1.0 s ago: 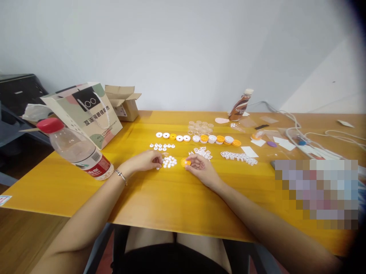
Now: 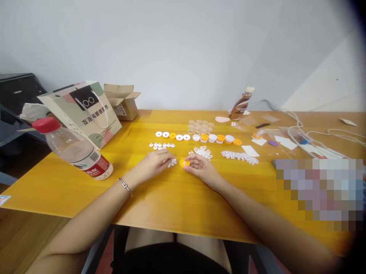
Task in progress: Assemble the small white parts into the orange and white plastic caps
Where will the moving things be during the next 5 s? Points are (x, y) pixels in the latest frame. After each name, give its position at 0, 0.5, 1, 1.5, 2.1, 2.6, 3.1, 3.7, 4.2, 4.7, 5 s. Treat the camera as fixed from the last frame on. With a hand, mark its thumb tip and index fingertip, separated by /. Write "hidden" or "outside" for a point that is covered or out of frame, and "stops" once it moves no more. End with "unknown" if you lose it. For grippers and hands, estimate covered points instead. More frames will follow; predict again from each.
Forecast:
small white gear: (173, 166) (183, 166) (185, 165) (185, 164) hidden hidden hidden hidden hidden hidden hidden
left hand: (171, 161)/(174, 161) (178, 171)/(184, 170) (178, 171)/(186, 170) (179, 163)/(180, 159) (186, 169)/(183, 166) (186, 169)/(184, 167) (168, 155)/(169, 155) (173, 162)/(174, 162) (172, 166)/(172, 165) (167, 159)/(168, 158) (167, 160)/(168, 160)

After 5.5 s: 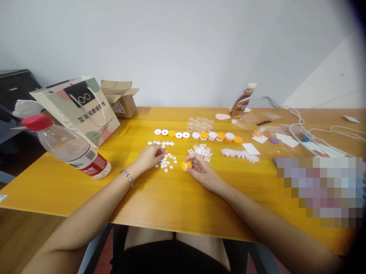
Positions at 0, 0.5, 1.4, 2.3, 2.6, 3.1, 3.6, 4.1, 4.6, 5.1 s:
white plastic cap: (195, 135) (195, 135) (195, 135) (195, 135) (195, 135) (195, 135) (195, 135) (195, 135) (197, 134) (186, 137)
small white gear: hidden (164, 153) (179, 160) (182, 166) (182, 165) (182, 166) (182, 166) (182, 166) (182, 165) (185, 162)
left hand: (164, 156)/(164, 155) (163, 154)/(163, 156) (178, 161)/(180, 156) (182, 166)/(181, 167) (182, 166)/(181, 167) (182, 167)/(180, 167) (182, 167)/(179, 167) (180, 155)/(179, 154) (196, 135)/(198, 137) (181, 139)/(181, 138)
right hand: (186, 167)/(187, 162) (186, 167)/(187, 163) (183, 171)/(185, 162) (182, 174)/(183, 165) (181, 171)/(183, 165) (181, 171)/(183, 165) (182, 172)/(183, 166) (181, 176)/(184, 165) (182, 175)/(184, 164) (184, 171)/(187, 160)

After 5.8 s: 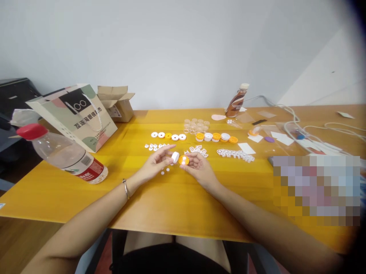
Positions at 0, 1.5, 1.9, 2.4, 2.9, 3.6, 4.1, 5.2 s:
white plastic cap: (175, 158) (178, 173) (185, 182) (187, 184) stops
small white plastic frame: hidden hidden hidden (220, 151) (200, 152) (196, 155) (195, 156) (190, 163)
left hand: (172, 160)/(175, 147) (179, 179)/(183, 171) (186, 190)/(193, 181) (189, 193)/(197, 178) (191, 169)/(196, 160) (189, 170)/(188, 168) (184, 163)/(185, 162) (187, 164)/(191, 160)
right hand: (181, 166)/(186, 157) (189, 167)/(183, 158) (219, 149)/(224, 150) (219, 152)/(223, 152) (199, 152)/(202, 151) (196, 156)/(198, 153) (195, 157)/(196, 153) (191, 161)/(190, 163)

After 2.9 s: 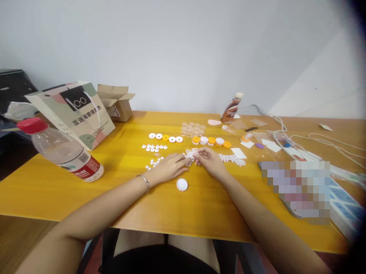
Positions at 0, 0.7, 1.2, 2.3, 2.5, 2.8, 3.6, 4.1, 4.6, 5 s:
small white plastic frame: (196, 155) (192, 157) (191, 158) (186, 164) (186, 163) (186, 163) (185, 163) (185, 163) (186, 164) (191, 157)
left hand: (187, 170)/(191, 161) (185, 171)/(183, 169) (181, 164)/(181, 163) (183, 165)/(187, 161) (182, 163)/(186, 160) (183, 163)/(185, 160) (184, 163)/(184, 161) (183, 163)/(183, 163) (183, 164)/(187, 161) (182, 165)/(188, 160)
right hand: (195, 154)/(198, 153) (192, 157)/(194, 155) (191, 158)/(193, 155) (187, 162)/(186, 164) (187, 162)/(186, 164) (187, 163)/(186, 164) (185, 167)/(185, 165) (185, 168)/(187, 166) (188, 167)/(186, 160) (192, 158)/(194, 155)

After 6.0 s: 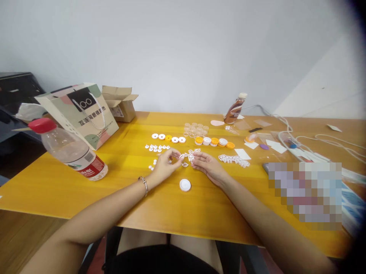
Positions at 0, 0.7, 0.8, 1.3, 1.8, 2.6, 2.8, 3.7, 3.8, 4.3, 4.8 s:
white plastic cap: (185, 185) (185, 185) (185, 185) (185, 185) (185, 185) (185, 185) (185, 185) (185, 185) (185, 185) (185, 179) (187, 172)
small white plastic frame: (191, 158) (189, 161) (189, 161) (189, 163) (188, 162) (187, 162) (186, 162) (186, 162) (186, 162) (185, 161) (188, 166)
left hand: (181, 160)/(180, 156) (186, 163)/(188, 160) (185, 163)/(188, 160) (186, 165)/(189, 161) (185, 164)/(189, 160) (184, 163)/(186, 159) (184, 163)/(186, 159) (185, 163)/(184, 161) (185, 162)/(184, 161) (183, 160)/(182, 158) (187, 168)/(188, 165)
right hand: (193, 161)/(193, 155) (190, 163)/(190, 159) (190, 163)/(189, 160) (190, 162)/(188, 160) (189, 163)/(187, 160) (189, 163)/(187, 159) (189, 164)/(187, 159) (186, 165)/(188, 166) (187, 165)/(188, 166) (185, 186)/(185, 178) (187, 176)/(190, 173)

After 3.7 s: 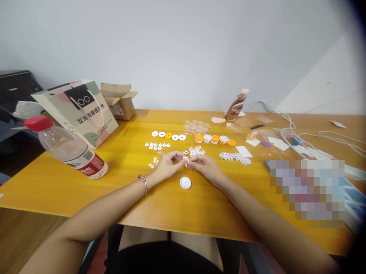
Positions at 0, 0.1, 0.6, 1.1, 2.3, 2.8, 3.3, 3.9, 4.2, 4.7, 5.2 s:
white plastic cap: (185, 183) (185, 183) (186, 177) (188, 169) (189, 170) (189, 164) (189, 163) (190, 158) (190, 159) (190, 162) (189, 162)
small white plastic frame: (186, 160) (186, 160) (185, 159) (188, 164) (189, 167) (189, 161) (188, 160) (190, 155) hidden hidden hidden
clear plastic cover: hidden hidden hidden hidden hidden hidden (191, 127) (187, 145) (187, 153) (188, 157) (188, 158)
left hand: (185, 160)/(184, 159) (185, 160)/(184, 159) (184, 158)/(183, 155) (188, 166)/(189, 163) (189, 169)/(187, 169) (186, 161)/(186, 159) (190, 129)/(191, 124) (185, 140)/(183, 135) (187, 155)/(187, 150) (186, 157)/(187, 152) (185, 158)/(190, 152)
right hand: (187, 163)/(188, 164) (187, 163)/(188, 164) (186, 184)/(186, 176) (188, 174)/(190, 171) (188, 174)/(188, 170) (186, 169)/(186, 165) (187, 168)/(189, 162) (188, 163)/(187, 157) (188, 164)/(185, 158) (188, 166)/(184, 162) (187, 167)/(185, 165)

